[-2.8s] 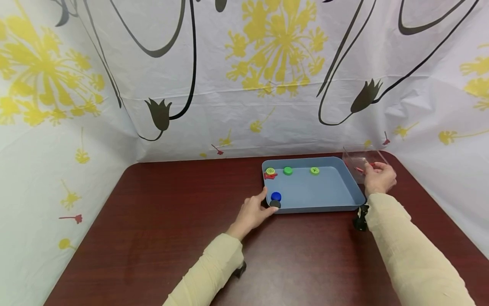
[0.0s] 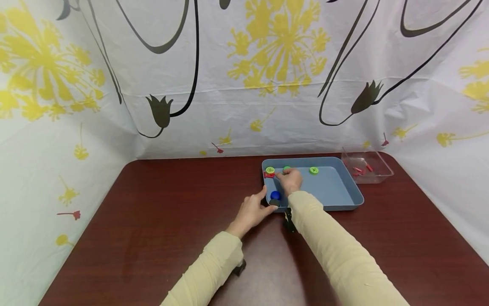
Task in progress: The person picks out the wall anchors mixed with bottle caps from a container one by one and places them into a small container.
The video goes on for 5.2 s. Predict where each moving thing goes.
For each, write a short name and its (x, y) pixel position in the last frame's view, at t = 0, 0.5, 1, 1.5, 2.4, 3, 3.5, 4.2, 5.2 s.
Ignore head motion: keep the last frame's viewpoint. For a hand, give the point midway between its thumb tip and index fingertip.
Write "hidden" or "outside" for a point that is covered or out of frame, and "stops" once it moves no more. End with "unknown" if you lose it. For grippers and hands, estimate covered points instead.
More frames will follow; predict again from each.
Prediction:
red wall anchor: hidden hidden hidden hidden hidden (278, 173) (283, 172) (296, 168) (363, 156)
right hand: (283, 172) (279, 176) (279, 176) (276, 177) (276, 177) (280, 174) (280, 175) (299, 167) (366, 155)

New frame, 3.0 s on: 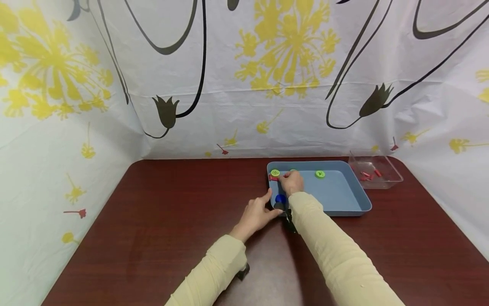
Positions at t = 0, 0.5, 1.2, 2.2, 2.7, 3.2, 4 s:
red wall anchor: (283, 176) (288, 175) (301, 171) (371, 160) (379, 166) hidden hidden
right hand: (285, 177) (286, 178) (305, 170) (375, 159) (383, 164) (384, 164) (330, 159)

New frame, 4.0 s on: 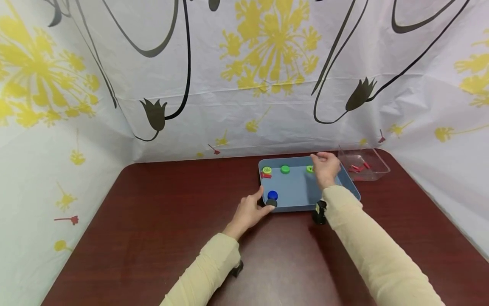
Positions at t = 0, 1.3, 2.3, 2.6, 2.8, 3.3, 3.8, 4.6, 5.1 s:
red wall anchor: (264, 174) (264, 174) hidden hidden hidden hidden (263, 174) (270, 166) (288, 159)
right hand: (319, 154) (272, 171) (266, 174) (266, 173) (266, 174) (266, 175) (267, 176) (272, 169) (288, 162)

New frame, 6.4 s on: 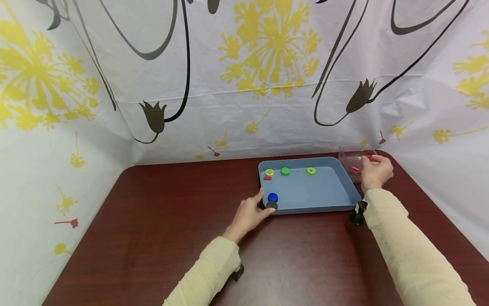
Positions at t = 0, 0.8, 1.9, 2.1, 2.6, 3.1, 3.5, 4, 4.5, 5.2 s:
right hand: (373, 156) (345, 154) (272, 176) stops

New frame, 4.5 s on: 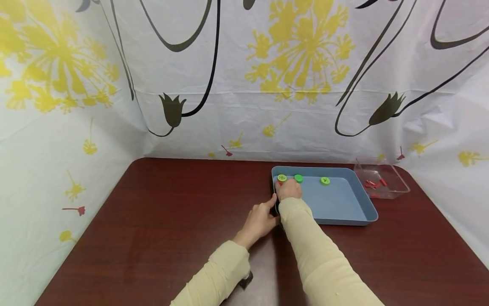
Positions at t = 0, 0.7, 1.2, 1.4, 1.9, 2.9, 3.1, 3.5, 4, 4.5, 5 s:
red wall anchor: (280, 183) (280, 183) (280, 184) (280, 184) (282, 185) (318, 177) (327, 171) (358, 166) (385, 169) (386, 169) hidden
right hand: (285, 186) (285, 185) (285, 186) (285, 185) (285, 187) (314, 175) (325, 173) (355, 168) (385, 171) stops

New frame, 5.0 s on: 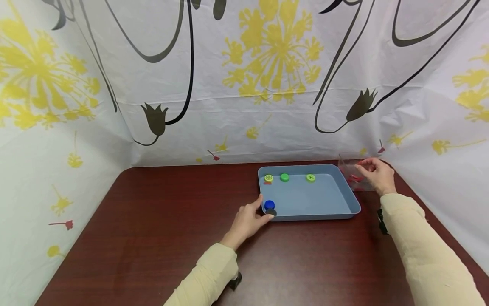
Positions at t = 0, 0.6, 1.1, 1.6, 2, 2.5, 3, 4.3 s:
right hand: (364, 166) (364, 168) (364, 164) (330, 155) (290, 167) (276, 182) (272, 187) (273, 182)

